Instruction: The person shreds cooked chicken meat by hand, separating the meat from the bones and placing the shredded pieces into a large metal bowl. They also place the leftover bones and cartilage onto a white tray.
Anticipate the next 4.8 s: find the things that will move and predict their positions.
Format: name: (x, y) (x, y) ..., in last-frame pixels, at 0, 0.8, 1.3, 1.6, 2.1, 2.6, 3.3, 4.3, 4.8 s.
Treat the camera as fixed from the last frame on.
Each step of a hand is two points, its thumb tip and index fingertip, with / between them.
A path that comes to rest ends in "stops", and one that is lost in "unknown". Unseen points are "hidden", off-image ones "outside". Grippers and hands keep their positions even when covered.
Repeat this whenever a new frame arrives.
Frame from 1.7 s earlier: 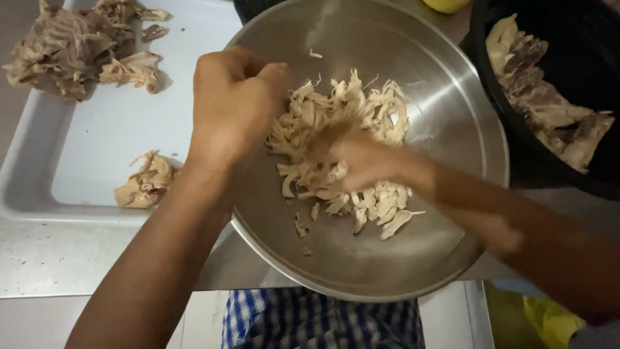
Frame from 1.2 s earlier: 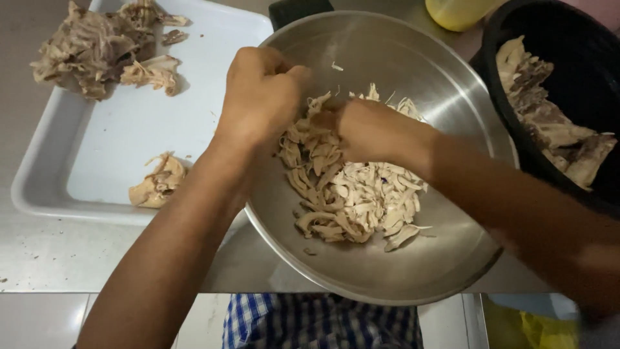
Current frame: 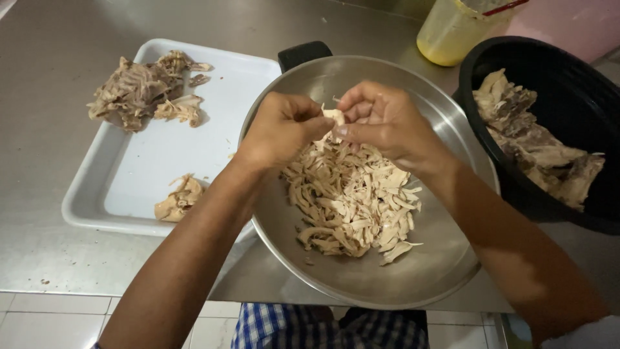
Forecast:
bunch of shredded chicken: (351, 194) (351, 194) (355, 187) (352, 188) (368, 126) (350, 118) (354, 188) (343, 194) (358, 177)
left hand: (331, 126)/(329, 127) (311, 133)/(312, 140) (310, 121)/(295, 141) (303, 119)/(287, 138) (339, 138)/(327, 154) (341, 119)/(342, 117) (301, 114)/(291, 127) (305, 110)/(291, 125) (319, 119)/(314, 126)
right hand: (339, 131)/(338, 106) (358, 108)/(355, 113) (357, 227)/(355, 234) (357, 154)/(352, 141) (374, 124)/(356, 128) (352, 148)/(337, 102) (348, 152)/(368, 131) (331, 223)/(325, 202) (365, 170)/(353, 152)

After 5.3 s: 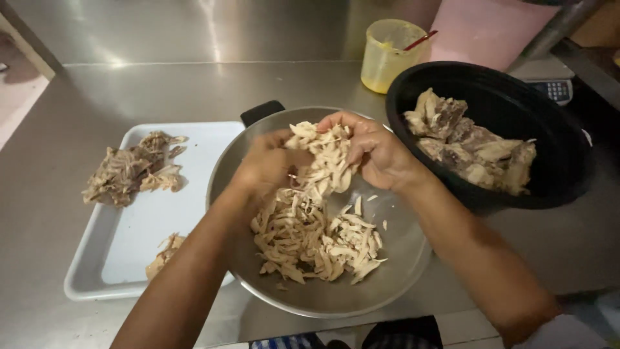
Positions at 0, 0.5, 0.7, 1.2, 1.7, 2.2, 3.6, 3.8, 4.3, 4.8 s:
bunch of shredded chicken: (325, 158) (322, 152) (317, 162) (317, 143) (323, 143) (319, 154) (313, 231) stops
left hand: (314, 157)/(311, 142) (316, 169)/(311, 151) (318, 170)/(313, 142) (304, 162)/(301, 144) (307, 152)/(305, 148) (320, 165)/(316, 163) (328, 161)/(319, 168) (319, 162)/(318, 167) (310, 174)/(308, 172) (305, 158)/(308, 153)
right hand: (348, 161)/(318, 129) (349, 163)/(326, 123) (345, 164)/(323, 132) (342, 151)/(334, 120) (343, 144)/(329, 122) (324, 170)/(320, 130) (329, 161)/(320, 121) (319, 162)/(314, 130) (315, 172)/(318, 170) (307, 173)/(310, 169)

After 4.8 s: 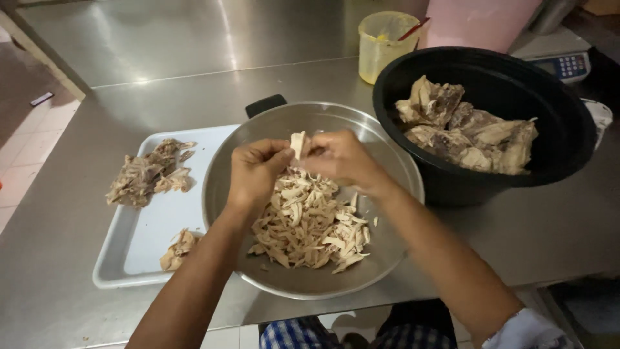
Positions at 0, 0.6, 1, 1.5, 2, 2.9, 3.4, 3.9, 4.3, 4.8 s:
left hand: (295, 153)/(297, 148) (293, 154)/(296, 160) (294, 162)/(288, 170) (275, 159)/(275, 162) (258, 150)/(259, 147) (275, 159)/(278, 169) (285, 158)/(284, 170) (292, 157)/(289, 167) (276, 153)/(269, 166) (269, 168)/(269, 172)
right hand: (293, 166)/(297, 162) (301, 170)/(305, 173) (306, 164)/(306, 173) (308, 148)/(294, 137) (313, 172)/(315, 175) (285, 163)/(279, 163) (290, 154)/(291, 156) (290, 151)/(290, 157) (304, 133)/(312, 139) (329, 214)/(332, 213)

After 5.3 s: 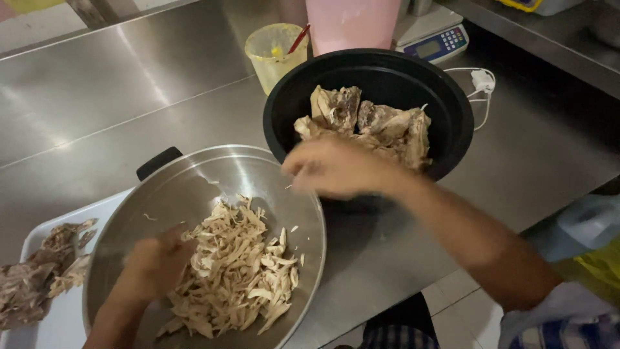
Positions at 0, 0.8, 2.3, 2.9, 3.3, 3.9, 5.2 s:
large bone-in cooked chicken piece: (417, 141) (412, 147) (318, 132) (198, 198) (197, 205) (207, 203) (174, 208)
left hand: (191, 242)/(190, 226) (187, 243)/(184, 231) (195, 211)/(202, 202) (174, 203)/(162, 187) (162, 202)/(155, 194) (124, 209)/(131, 207) (149, 204)/(193, 204)
right hand: (296, 187)/(285, 180) (397, 140)/(413, 132) (320, 108)/(309, 77) (209, 170)/(200, 140) (213, 181)/(202, 150) (225, 182)/(213, 147) (200, 182)/(201, 144)

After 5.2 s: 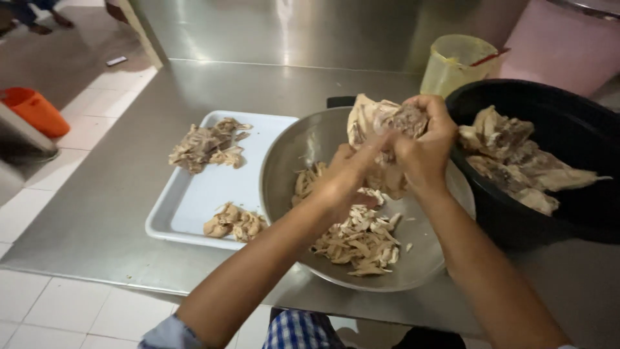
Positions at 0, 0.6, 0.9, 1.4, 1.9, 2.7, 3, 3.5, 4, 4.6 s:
large bone-in cooked chicken piece: (383, 141) (352, 125) (351, 129) (344, 126) (353, 135) (342, 127) (343, 132) (341, 133) (341, 132) (335, 133)
small chunk of chicken meat: hidden hidden hidden hidden hidden hidden hidden hidden (381, 181) (400, 144)
left hand: (388, 126)/(367, 149) (330, 108)/(356, 100) (319, 104)/(356, 102) (362, 133)/(350, 128) (360, 162)/(357, 150) (355, 153)/(346, 145) (348, 163)/(341, 151) (334, 158)/(331, 150) (319, 157)/(325, 145) (336, 154)/(327, 142)
right hand: (386, 134)/(409, 106) (356, 153)/(359, 129) (360, 152)/(381, 107) (360, 148)/(371, 122) (361, 157)/(365, 150) (356, 156)/(356, 138) (362, 158)/(361, 156) (366, 169)/(370, 163) (368, 171)/(371, 161) (389, 164)/(382, 142)

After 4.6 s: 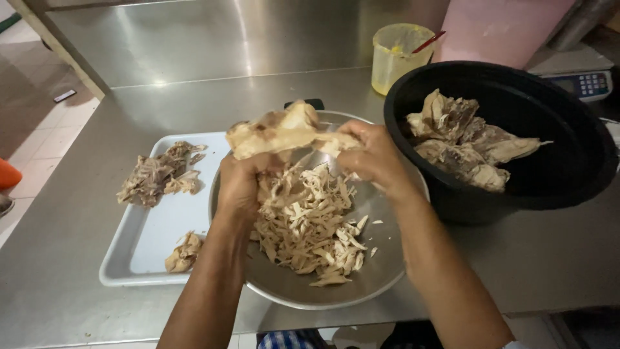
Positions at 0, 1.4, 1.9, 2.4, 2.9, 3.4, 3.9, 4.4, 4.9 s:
large bone-in cooked chicken piece: (278, 145) (262, 130) (285, 143) (282, 157) (289, 143) (288, 155) (280, 159) (283, 167) (287, 169)
small chunk of chicken meat: (342, 147) (344, 198) (337, 202) stops
left hand: (282, 168)/(274, 156) (274, 151)/(259, 141) (284, 162)/(285, 152) (256, 133)/(290, 126) (209, 123)/(284, 126) (282, 153)/(277, 134) (289, 152)/(281, 139) (298, 162)/(288, 148) (298, 165)/(297, 157)
right hand: (338, 168)/(328, 147) (347, 203)/(343, 188) (308, 165)/(331, 97) (326, 155)/(313, 137) (335, 144)/(334, 140) (338, 126)/(339, 121) (312, 170)/(300, 139) (322, 151)/(320, 146) (322, 152)/(304, 137)

